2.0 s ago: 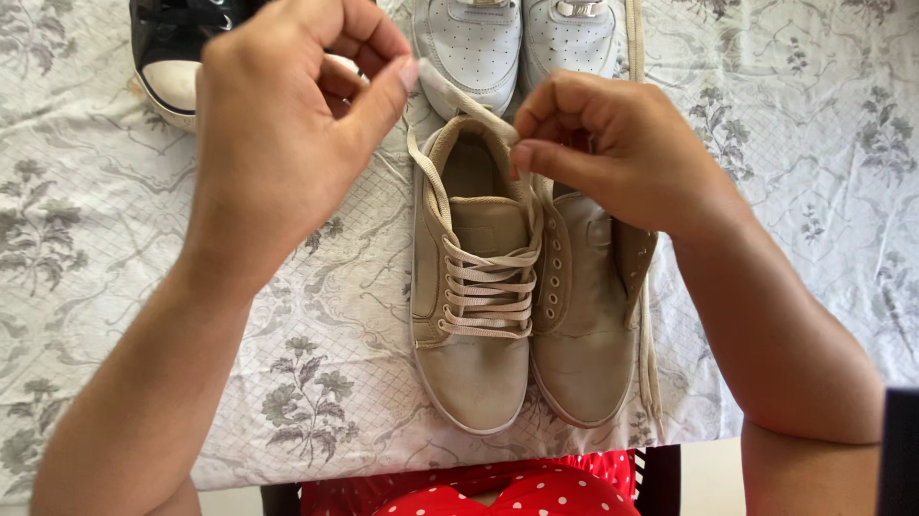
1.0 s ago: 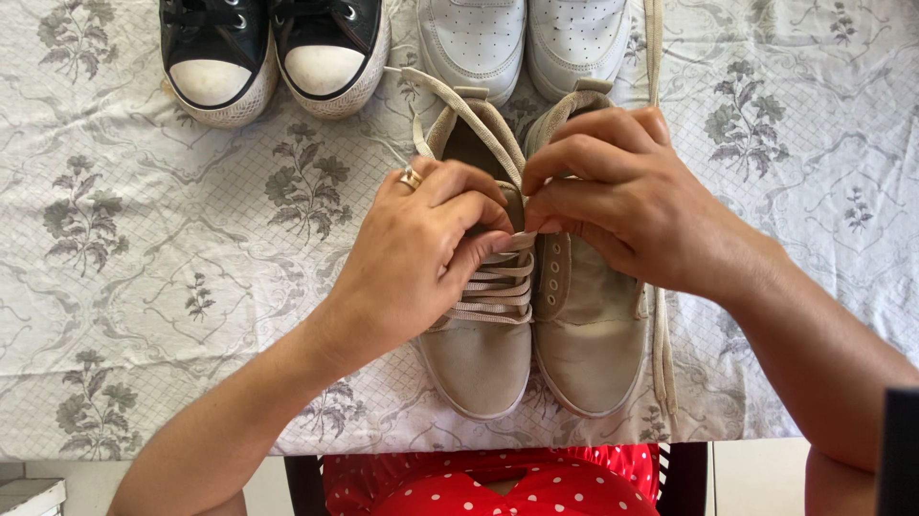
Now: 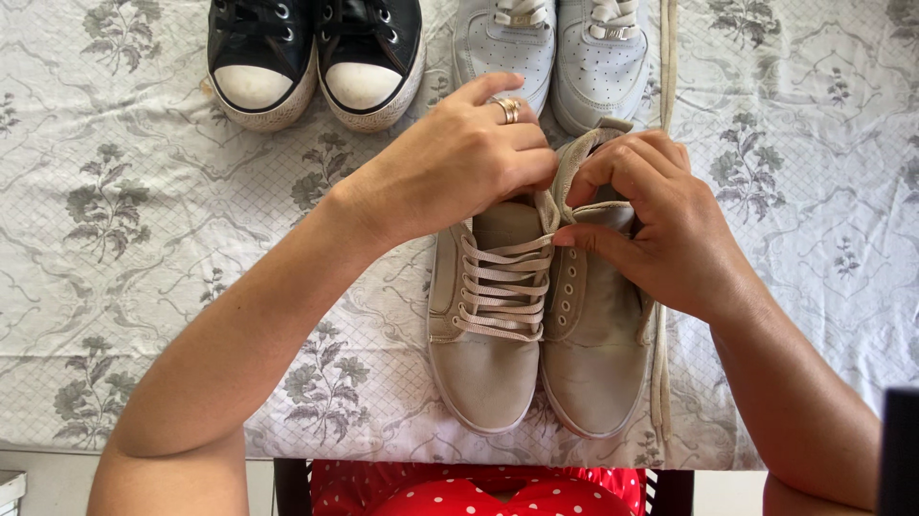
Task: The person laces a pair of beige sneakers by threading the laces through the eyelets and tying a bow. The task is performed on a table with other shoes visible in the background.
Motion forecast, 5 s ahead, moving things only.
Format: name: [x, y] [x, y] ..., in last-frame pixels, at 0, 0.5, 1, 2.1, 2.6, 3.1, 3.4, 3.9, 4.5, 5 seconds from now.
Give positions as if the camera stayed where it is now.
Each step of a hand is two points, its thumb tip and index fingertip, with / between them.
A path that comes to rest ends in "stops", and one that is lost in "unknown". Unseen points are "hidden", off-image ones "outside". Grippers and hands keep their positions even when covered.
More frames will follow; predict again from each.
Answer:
beige shoelace: [511, 261] [514, 258] [513, 246] [502, 248] [501, 232] [504, 226] [505, 218] [512, 218] [503, 228] [503, 226]
left hand: [542, 170]/[540, 169] [555, 152]/[526, 128] [521, 206]/[495, 200] [510, 185]/[500, 161] [441, 182]/[435, 163] [515, 132]/[505, 105] [485, 92]/[513, 83] [501, 158]/[493, 144] [513, 161]/[505, 137] [497, 167]/[492, 154]
right hand: [556, 241]/[583, 196] [569, 187]/[574, 169] [581, 179]/[564, 132] [554, 196]/[542, 129] [574, 164]/[562, 142] [498, 155]/[495, 128] [502, 180]/[504, 159] [560, 100]/[595, 67] [506, 188]/[506, 157] [529, 194]/[525, 184]

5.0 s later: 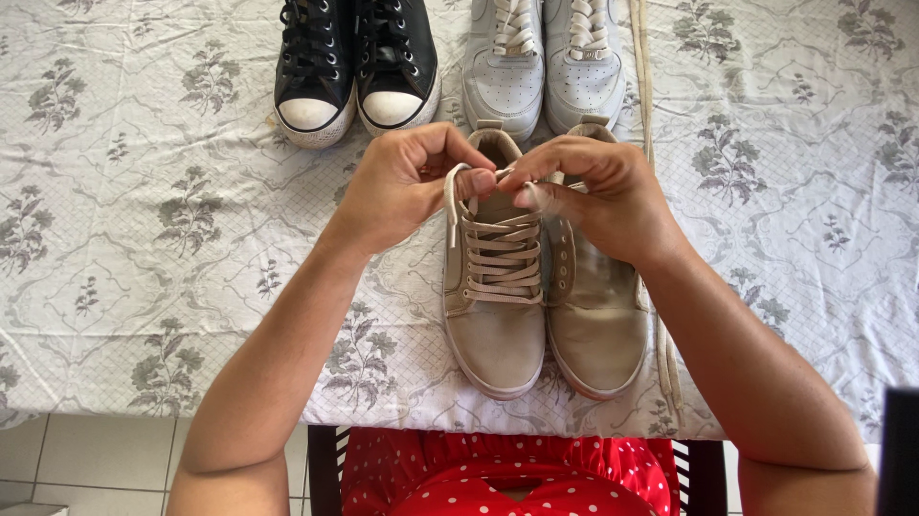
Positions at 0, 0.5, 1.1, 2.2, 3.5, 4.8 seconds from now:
beige shoelace: [500, 229] [500, 226] [505, 232] [501, 223] [503, 241] [501, 248]
left hand: [489, 179]/[486, 172] [443, 180]/[434, 174] [476, 205]/[472, 186] [452, 188]/[438, 184] [494, 225]/[503, 214] [501, 233]/[491, 223]
right hand: [520, 203]/[515, 193] [580, 267]/[574, 259] [533, 251]/[562, 233] [549, 255]/[552, 232] [526, 212]/[520, 198] [512, 226]/[512, 205]

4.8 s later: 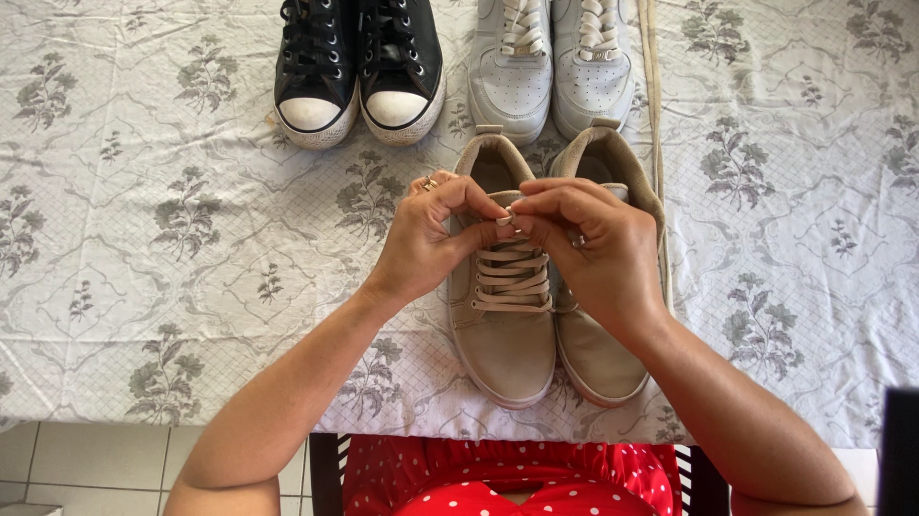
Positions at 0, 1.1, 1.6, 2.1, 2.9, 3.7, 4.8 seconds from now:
beige shoelace: [510, 249] [510, 232] [510, 239] [506, 241] [506, 241] [508, 238] [491, 228]
left hand: [510, 233]/[499, 223] [512, 293]/[504, 271] [506, 233]/[504, 224] [503, 233]/[500, 224] [489, 225]/[482, 221] [473, 222]/[466, 219] [565, 253]/[565, 242]
right hand: [522, 227]/[522, 205] [523, 236]/[527, 225] [516, 236]/[520, 224] [526, 238]/[520, 214] [530, 231]/[539, 230] [550, 230]/[556, 232] [674, 357]/[700, 328]

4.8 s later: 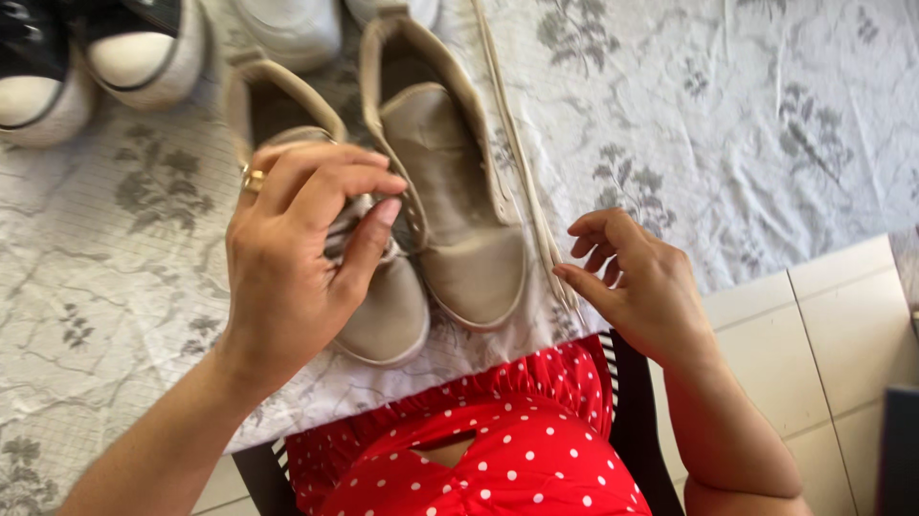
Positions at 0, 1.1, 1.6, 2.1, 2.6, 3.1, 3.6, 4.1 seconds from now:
beige shoelace: [523, 169] [530, 150] [552, 196] [605, 227] [610, 196] [498, 228] [576, 201] [503, 247]
left hand: [389, 198]/[380, 185] [575, 293]/[541, 228] [532, 300]/[544, 273] [452, 242]/[471, 226] [367, 239]/[387, 227] [435, 269]/[443, 242] [359, 270]/[373, 250] [246, 232]/[238, 196]
right hand: [557, 266]/[577, 228] [571, 222]/[586, 188] [533, 204]/[526, 188] [720, 241]/[703, 233] [823, 165]/[839, 158] [521, 245]/[518, 219] [448, 307]/[447, 276] [629, 235]/[628, 222]

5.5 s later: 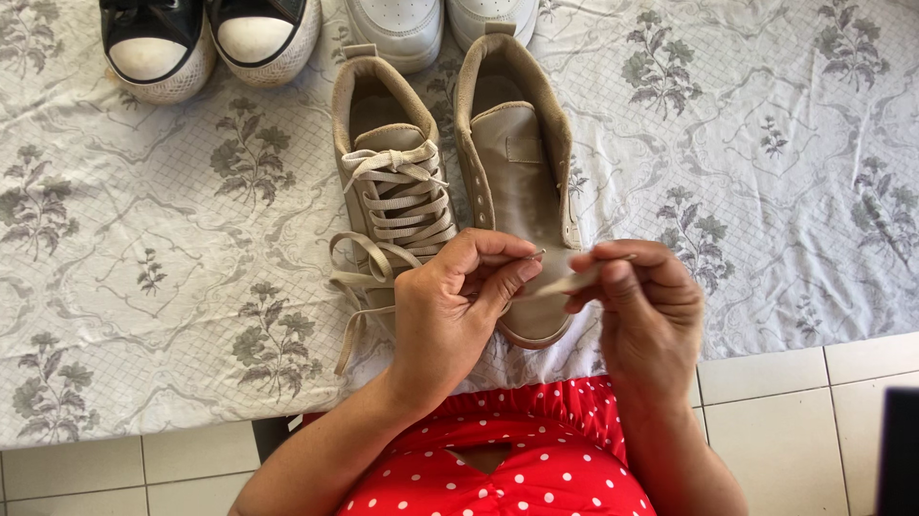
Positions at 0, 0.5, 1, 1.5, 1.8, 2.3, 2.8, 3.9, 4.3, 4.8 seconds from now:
beige shoelace: [376, 272] [378, 284] [382, 281] [379, 281] [370, 282] [369, 282] [504, 279] stops
left hand: [533, 264]/[529, 249] [534, 259]/[524, 253] [545, 264]/[533, 259] [525, 260]/[517, 254] [505, 273]/[495, 268] [488, 276]/[480, 266] [477, 263]/[468, 254] [469, 256]/[457, 249] [464, 262]/[455, 252] [459, 262]/[447, 252]
right hand: [617, 265]/[603, 249] [584, 244]/[584, 229] [574, 244]/[575, 231] [561, 254]/[584, 214] [571, 255]/[564, 220] [558, 247]/[555, 239] [569, 151]/[559, 151] [530, 232]/[542, 204] [522, 226]/[533, 217] [511, 97]/[525, 88]

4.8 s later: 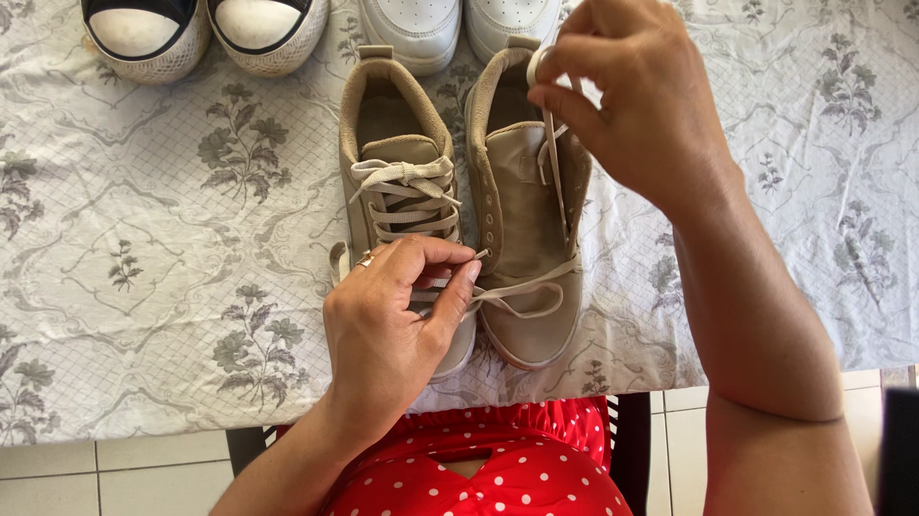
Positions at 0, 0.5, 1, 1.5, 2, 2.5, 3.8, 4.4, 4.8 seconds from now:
beige shoelace: [520, 291] [517, 281] [497, 308] [529, 343] [494, 331] [448, 327] [498, 335] [522, 336] [548, 338]
left hand: [474, 270]/[462, 259] [450, 271]/[442, 259] [399, 242]/[382, 240] [469, 259]/[461, 251] [472, 252]/[461, 255] [461, 248]/[442, 242] [490, 255]/[487, 251] [486, 247]/[490, 244] [505, 259]/[498, 237]

